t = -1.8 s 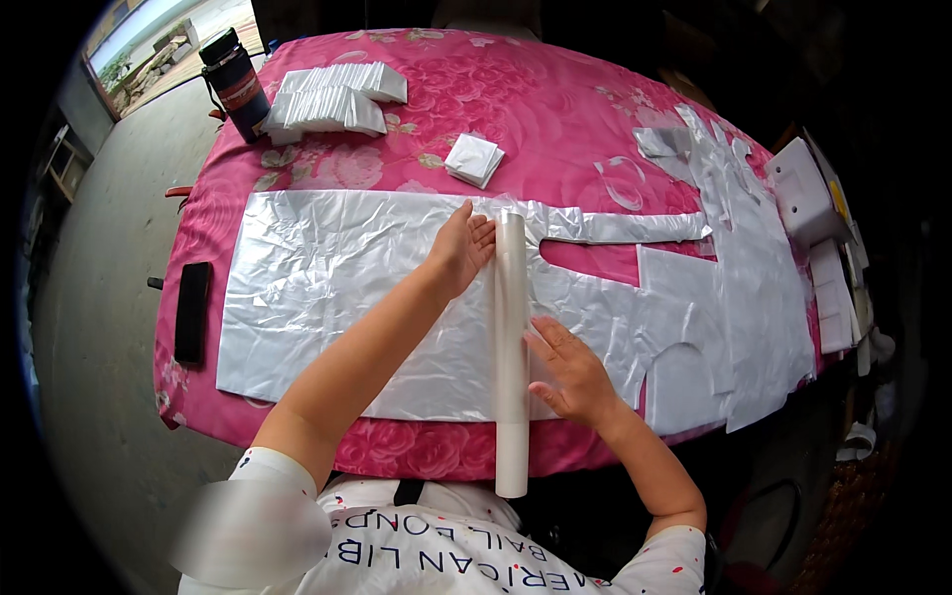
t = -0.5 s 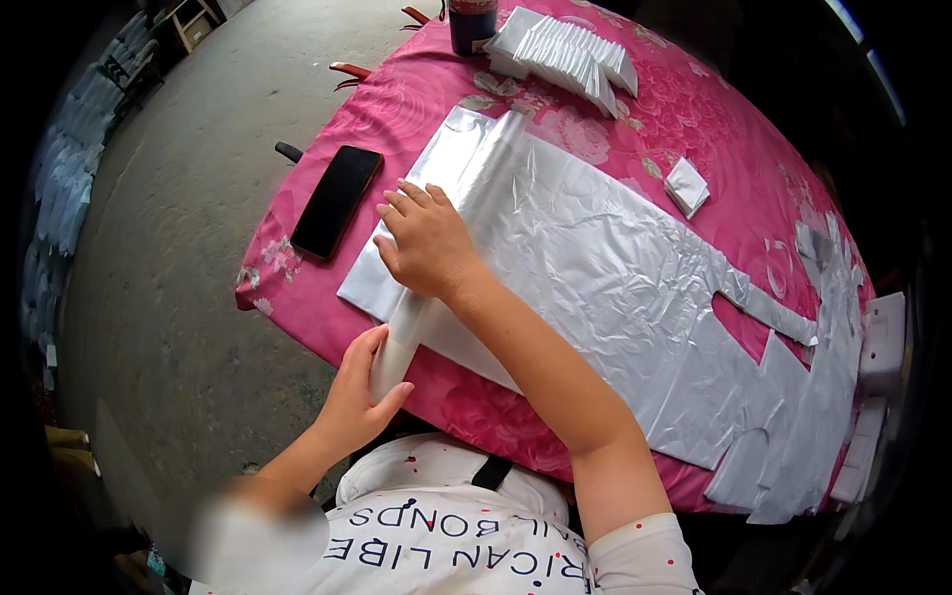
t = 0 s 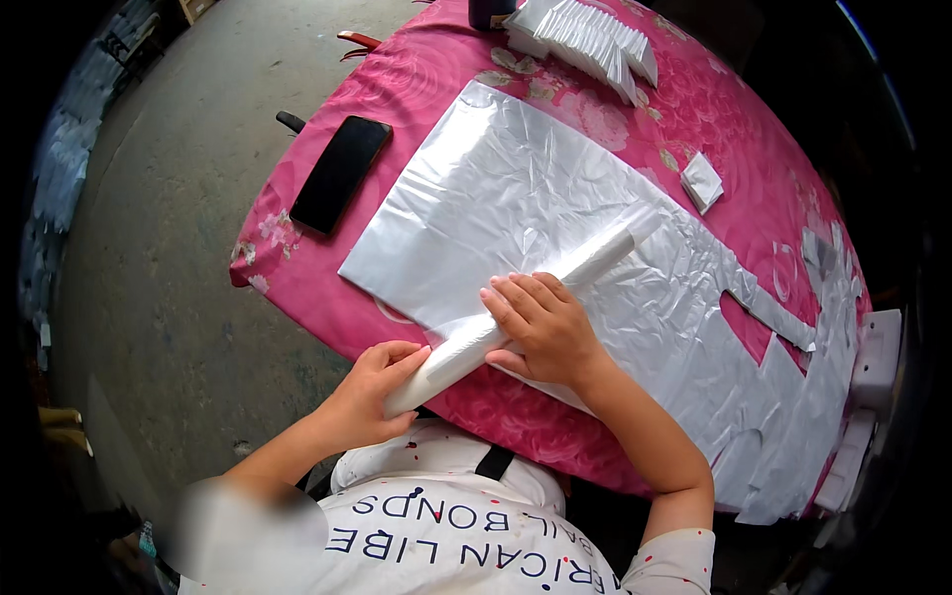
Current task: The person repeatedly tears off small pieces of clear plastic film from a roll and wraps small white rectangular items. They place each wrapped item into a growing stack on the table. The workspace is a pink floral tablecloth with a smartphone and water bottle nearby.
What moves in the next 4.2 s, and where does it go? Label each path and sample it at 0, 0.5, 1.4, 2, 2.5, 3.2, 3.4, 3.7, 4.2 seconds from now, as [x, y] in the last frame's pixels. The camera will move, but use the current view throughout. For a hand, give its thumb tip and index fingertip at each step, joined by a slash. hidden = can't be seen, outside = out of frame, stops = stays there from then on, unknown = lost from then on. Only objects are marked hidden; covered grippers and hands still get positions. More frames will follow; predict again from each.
white plastic tube: [513, 315] [503, 258] [575, 302] [509, 375] [497, 374] [442, 402] [494, 405] [564, 348] [610, 315]
thin translucent plastic bag: [543, 293] [534, 224] [620, 277] [570, 352] [545, 353] [650, 340] [632, 332] [595, 320] [616, 315]
left hand: [409, 412]/[427, 346] [430, 402]/[431, 345] [540, 429]/[538, 400] [445, 414]/[444, 436] [435, 419]/[431, 439] [357, 447]/[369, 432] [371, 420]/[387, 389] [534, 359]/[552, 321] [533, 449]/[584, 389]
right hand: [481, 352]/[492, 293] [499, 228]/[575, 188] [588, 288]/[587, 251] [694, 282]/[688, 271] [635, 295]/[625, 300] [745, 306]/[738, 313] [731, 292]/[724, 299] [686, 253]/[681, 256] [694, 251]/[701, 239]

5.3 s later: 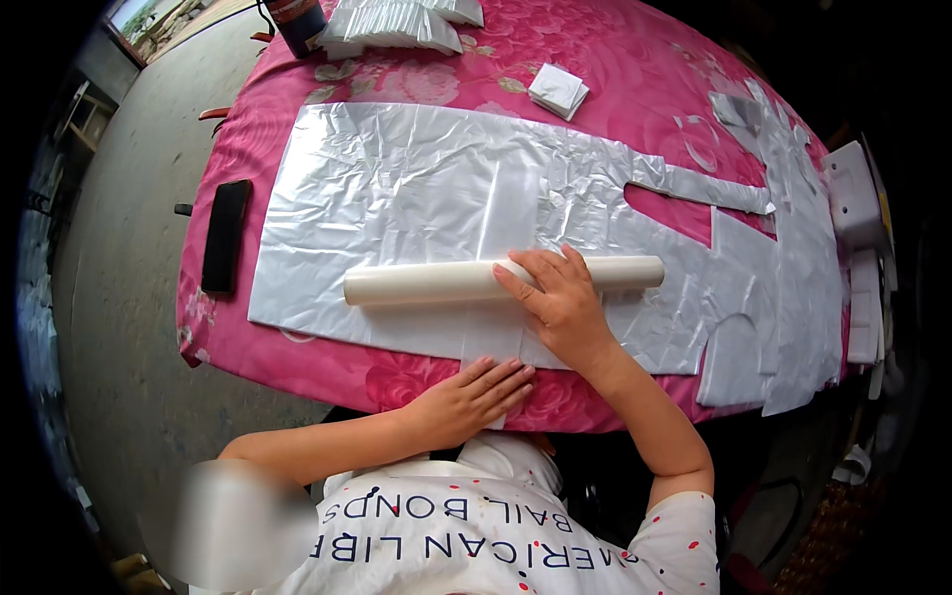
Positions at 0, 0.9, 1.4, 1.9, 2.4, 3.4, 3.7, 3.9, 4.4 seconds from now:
white plastic tube: [506, 278] [530, 181] stops
thin translucent plastic bag: [503, 297] [498, 317] [500, 318] [500, 266] [500, 262] [500, 329] [503, 329] [504, 300] [503, 295]
left hand: [490, 413]/[522, 383] [456, 426]/[485, 416] [453, 353]/[490, 312] [488, 342]/[488, 267] [507, 351]/[501, 283] [470, 365]/[504, 337] [467, 360]/[501, 328] [480, 327]/[480, 280] [495, 314]/[481, 239]
right hand: [534, 296]/[499, 267] [522, 360]/[494, 335] [518, 344]/[506, 328] [517, 281]/[523, 304] [516, 297]/[528, 298] [527, 344]/[511, 329] [530, 341]/[514, 326] [529, 316]/[529, 311] [525, 304]/[532, 311]

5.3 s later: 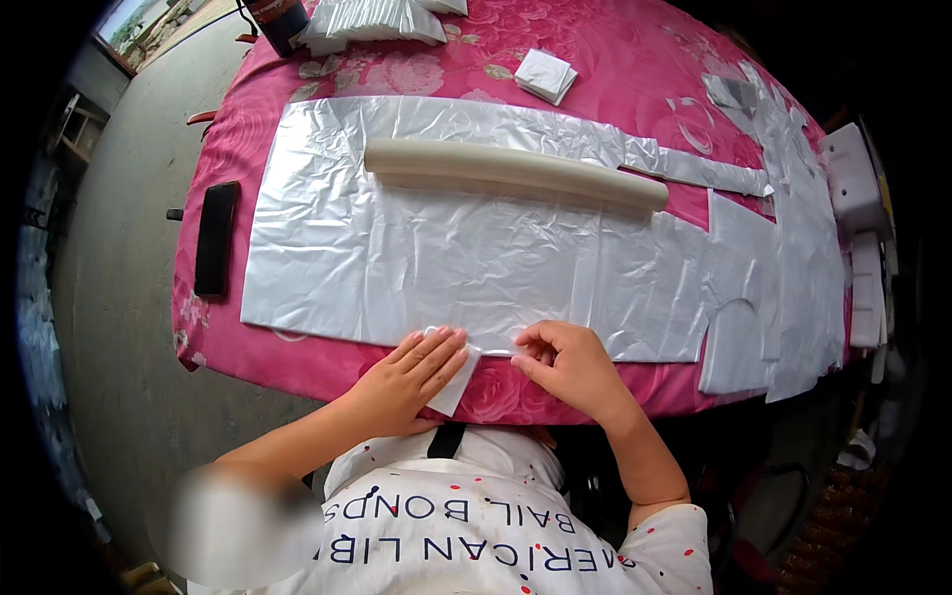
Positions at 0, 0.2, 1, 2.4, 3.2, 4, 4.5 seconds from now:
white plastic tube: [519, 168] [519, 168] [519, 168] [578, 269] [593, 271] [591, 278] [589, 287]
thin translucent plastic bag: [448, 373] [412, 399] [543, 69] stops
thin translucent plastic bag: [476, 229] [476, 229] [476, 229] [476, 229] [516, 233] [494, 229] [491, 228]
left hand: [431, 417]/[463, 353] [391, 423]/[433, 380] [395, 368]/[378, 312] [582, 345]/[591, 276] [606, 326]/[604, 274] [397, 250]/[414, 201] [562, 289]/[570, 238]
right hand: [518, 360]/[522, 344] [477, 390]/[475, 359] [559, 72]/[554, 61] [708, 294]/[718, 270] [626, 336]/[636, 325] [562, 400]/[589, 403] [565, 408]/[580, 406]

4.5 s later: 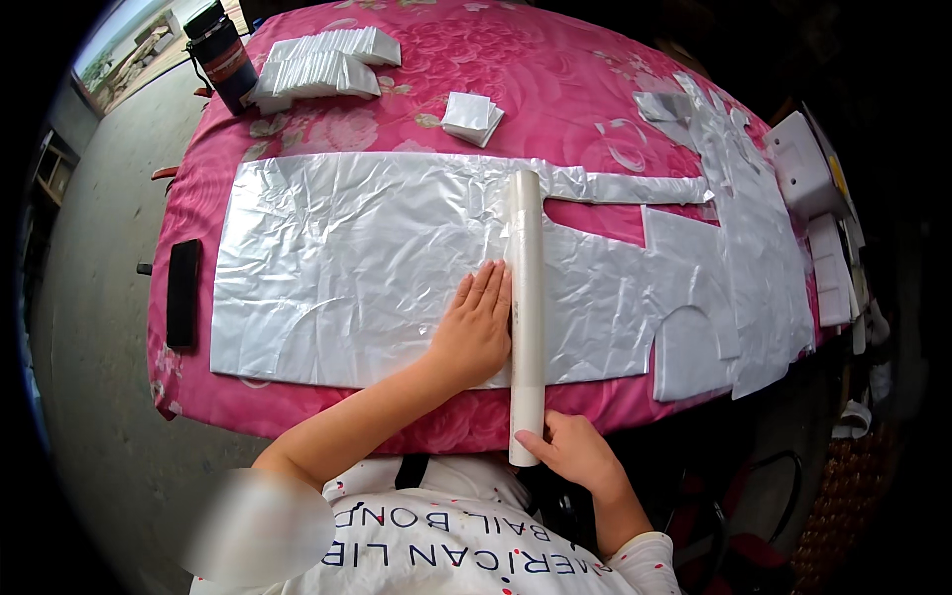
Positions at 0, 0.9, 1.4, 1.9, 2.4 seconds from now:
thin translucent plastic bag: [431, 271] [449, 265] [405, 235] [368, 265] [364, 270]
left hand: [504, 321]/[507, 273] [505, 326]/[506, 275] [513, 326]/[508, 276] [414, 344]/[405, 290] [364, 267]/[343, 243]
right hand: [518, 432]/[536, 430] [697, 170]/[691, 156] [366, 207]/[358, 177] [334, 283]/[336, 210] [364, 254]/[339, 237]

